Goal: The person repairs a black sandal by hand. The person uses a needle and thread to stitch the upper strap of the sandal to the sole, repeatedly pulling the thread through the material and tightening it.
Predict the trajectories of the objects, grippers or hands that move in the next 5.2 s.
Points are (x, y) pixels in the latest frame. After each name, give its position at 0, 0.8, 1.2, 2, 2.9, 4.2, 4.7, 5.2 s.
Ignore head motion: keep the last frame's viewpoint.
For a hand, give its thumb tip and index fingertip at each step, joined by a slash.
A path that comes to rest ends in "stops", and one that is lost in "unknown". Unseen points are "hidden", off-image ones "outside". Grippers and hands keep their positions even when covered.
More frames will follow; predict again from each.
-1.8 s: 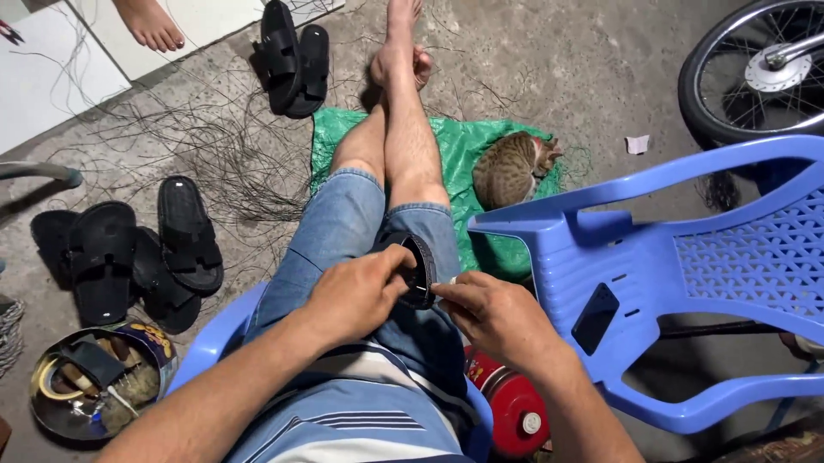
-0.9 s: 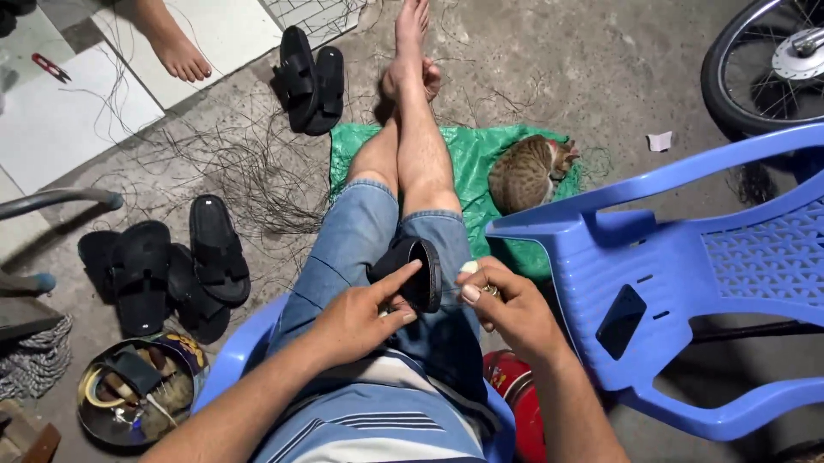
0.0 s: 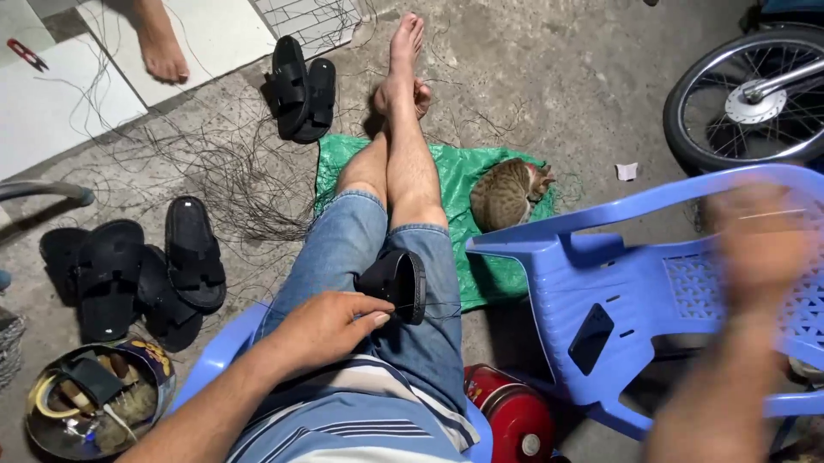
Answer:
black slide sandal: (395, 284) (407, 279) (406, 285) (534, 254) (402, 267) (431, 256) stops
stitching awl needle: (760, 219) (473, 298) (464, 301) (574, 325) (455, 317) (478, 273) (481, 314) (482, 316)
black stitching thread: (440, 306) (432, 306) hidden hidden hidden (329, 284) (325, 285) (334, 290)
left hand: (382, 318)/(394, 309) (421, 327)/(414, 295) (406, 308)/(406, 276) (534, 328)/(546, 261) (417, 335)/(422, 287) (442, 312)/(445, 303) (441, 312)/(446, 303) (452, 313)/(459, 307)
right hand: (653, 261)/(646, 230) (445, 304)/(443, 308) (438, 301)/(437, 301) (545, 311)/(545, 312) (430, 313)/(431, 315) (463, 280)/(467, 247) (482, 330)/(464, 309) (485, 332)/(466, 308)

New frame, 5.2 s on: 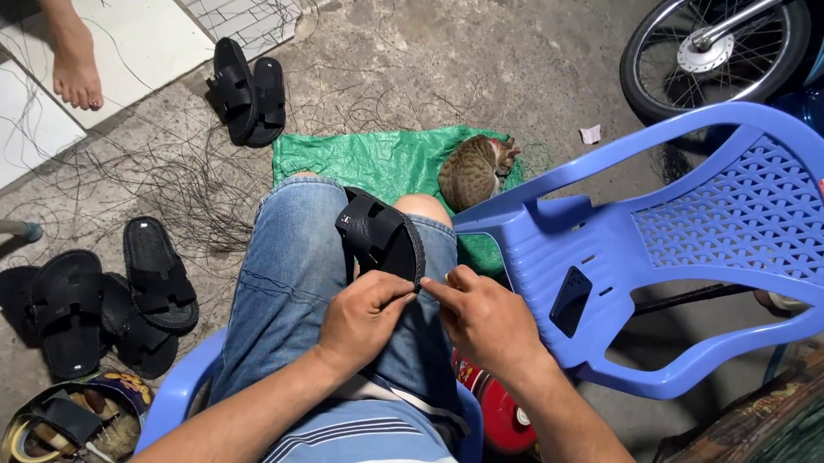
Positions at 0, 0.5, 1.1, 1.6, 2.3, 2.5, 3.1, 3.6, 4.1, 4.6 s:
stitching awl needle: (442, 292) (432, 289) (433, 290) (463, 308) (399, 306) (519, 285) (430, 307) (448, 307) (460, 305) (450, 305)
black stitching thread: (283, 286) (276, 281) (402, 280) (416, 297) (374, 300) (428, 285) (385, 299) (401, 300) (416, 309) (367, 282)
left hand: (409, 293)/(416, 286) (394, 298)/(397, 297) (392, 287)/(399, 266) (391, 290)/(410, 268) (376, 311)/(375, 255) (358, 276)/(364, 259) (362, 308)/(361, 300) (384, 301)/(386, 272) (398, 309)/(402, 296) (308, 277)/(322, 256)
right hand: (446, 308)/(424, 287) (436, 303)/(421, 286) (432, 304)/(419, 287) (440, 323)/(438, 281) (385, 303)/(378, 293) (544, 266)/(538, 266) (410, 306)/(407, 291) (427, 310)/(414, 301) (434, 309)/(425, 305) (449, 315)/(423, 283)

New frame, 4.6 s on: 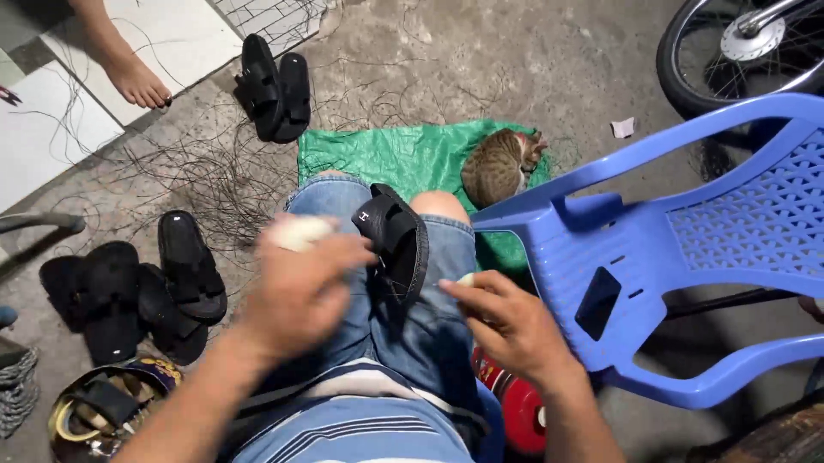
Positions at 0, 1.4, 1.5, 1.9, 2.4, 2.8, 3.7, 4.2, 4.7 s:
stitching awl needle: (474, 302) (448, 294) (447, 289) (445, 292) (472, 316) (453, 305) (635, 302) (448, 312) (465, 312)
black stitching thread: (390, 278) (297, 275) (401, 288) (417, 283) (427, 298) (401, 292) (461, 291) (404, 301) (429, 306)
left hand: (332, 271)/(346, 251) (409, 301)/(411, 296) (384, 297)/(386, 296) (409, 287)/(415, 271) (399, 291)/(440, 271) (383, 317)/(397, 258) (383, 308)/(393, 283) (361, 311)/(363, 323) (412, 286)/(417, 272)
right hand: (472, 312)/(446, 280) (450, 308)/(437, 279) (450, 308)/(436, 281) (445, 312)/(433, 282) (447, 321)/(441, 302) (434, 306)/(424, 304) (602, 290)/(607, 266) (428, 306)/(425, 301) (444, 310)/(436, 302)

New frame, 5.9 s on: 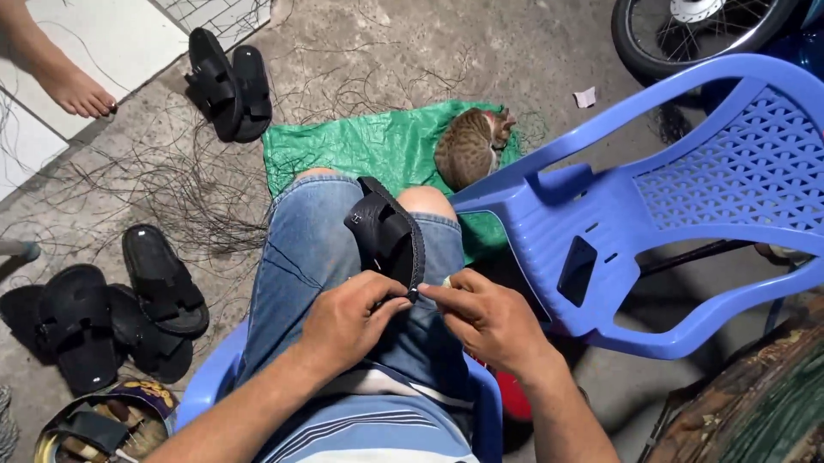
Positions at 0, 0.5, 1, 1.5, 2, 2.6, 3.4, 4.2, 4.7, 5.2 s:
stitching awl needle: (440, 296) (445, 298) (440, 289) (440, 292) (469, 310) (468, 314) (453, 297) (791, 320) (449, 296) (454, 301)
black stitching thread: (296, 270) (302, 272) (299, 271) (408, 283) (432, 297) (428, 305) (400, 301) (511, 295) (404, 299) (411, 297)
left hand: (406, 300)/(407, 292) (419, 298)/(424, 294) (413, 299)/(418, 293) (403, 289)/(411, 267) (389, 291)/(432, 270) (415, 293)/(420, 283) (379, 319)/(388, 280) (359, 305)/(368, 296) (355, 350)/(372, 366) (402, 282)/(400, 272)
right hand: (447, 311)/(425, 291) (449, 312)/(430, 290) (441, 302)/(429, 285) (440, 305)/(428, 290) (448, 321)/(440, 292) (442, 320)/(451, 320) (434, 299)/(430, 311) outside (423, 297)/(423, 302) (424, 298)/(421, 296)

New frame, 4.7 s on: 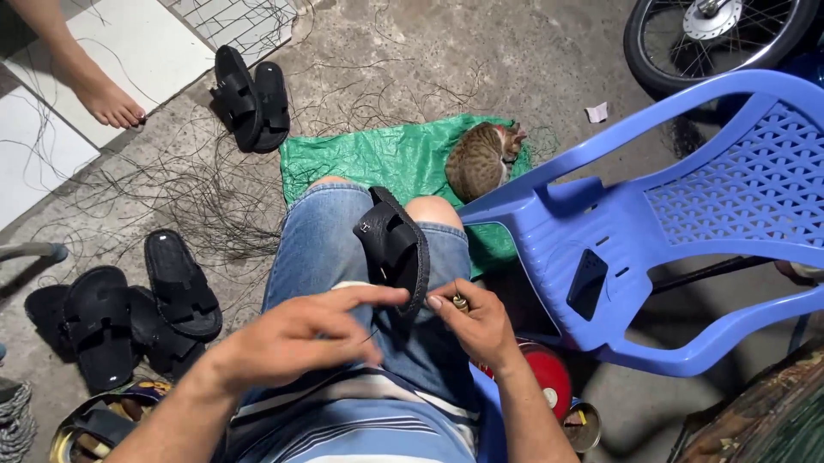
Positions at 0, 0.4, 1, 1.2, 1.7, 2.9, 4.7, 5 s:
stitching awl needle: (457, 301) (461, 306) (541, 280) (496, 303) (446, 295) (445, 294) (496, 293) (779, 322)
black stitching thread: (412, 301) (419, 300) (356, 263) (369, 281) (307, 271) (399, 296) (434, 287) (490, 299)
left hand: (363, 347)/(378, 364) (411, 285)/(409, 276) (271, 215)/(289, 205) (160, 216)/(130, 180) (410, 301)/(411, 293) (397, 309)/(396, 308) (385, 282)/(394, 269) (369, 285)/(378, 277)
right hand: (431, 301)/(431, 306) (432, 302)/(429, 300) (537, 282)/(516, 257) (489, 314)/(468, 288) (451, 313)/(430, 295) (445, 309)/(431, 293) (496, 279)/(495, 272) (822, 283)/(815, 291)

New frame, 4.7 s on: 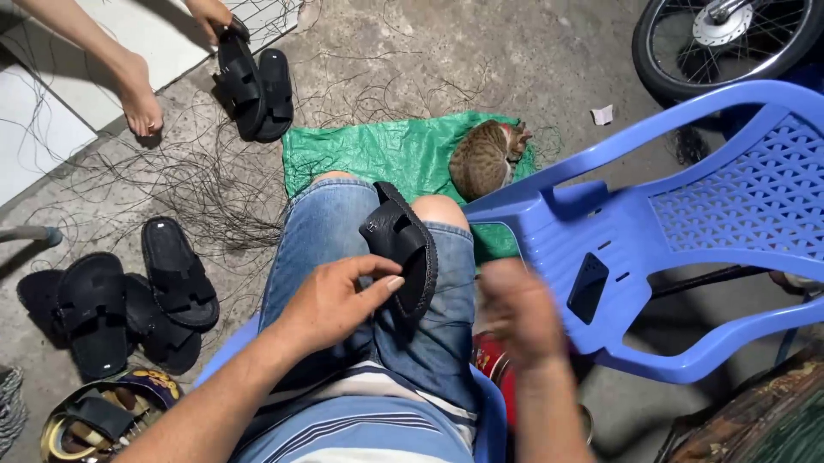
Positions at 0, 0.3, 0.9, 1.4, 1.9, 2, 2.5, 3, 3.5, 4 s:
stitching awl needle: (502, 298) (778, 336) (470, 301) (475, 310) (529, 293) (486, 307) (453, 298) (455, 299) (446, 313) (452, 315)
black stitching thread: (440, 291) (495, 304) (430, 301) (430, 307) (361, 273) (386, 283) (312, 270) (312, 279) (401, 303) (430, 305)
left hand: (392, 284)/(400, 271) (375, 287)/(384, 279) (382, 334)/(399, 346) (411, 286)/(412, 276) (129, 174)/(110, 156) (170, 216)/(184, 188) (416, 307)/(420, 295) (433, 307)/(437, 304) (382, 331)/(379, 333) (412, 318)/(432, 292)
right hand: (503, 284)/(501, 277) (823, 300)/(815, 308) (442, 304)/(434, 294) (448, 310)/(444, 313) (515, 303)/(499, 268) (479, 318)/(460, 284) (458, 314)/(437, 296) (460, 316)/(444, 300) (442, 336)/(433, 306) (445, 329)/(438, 305)

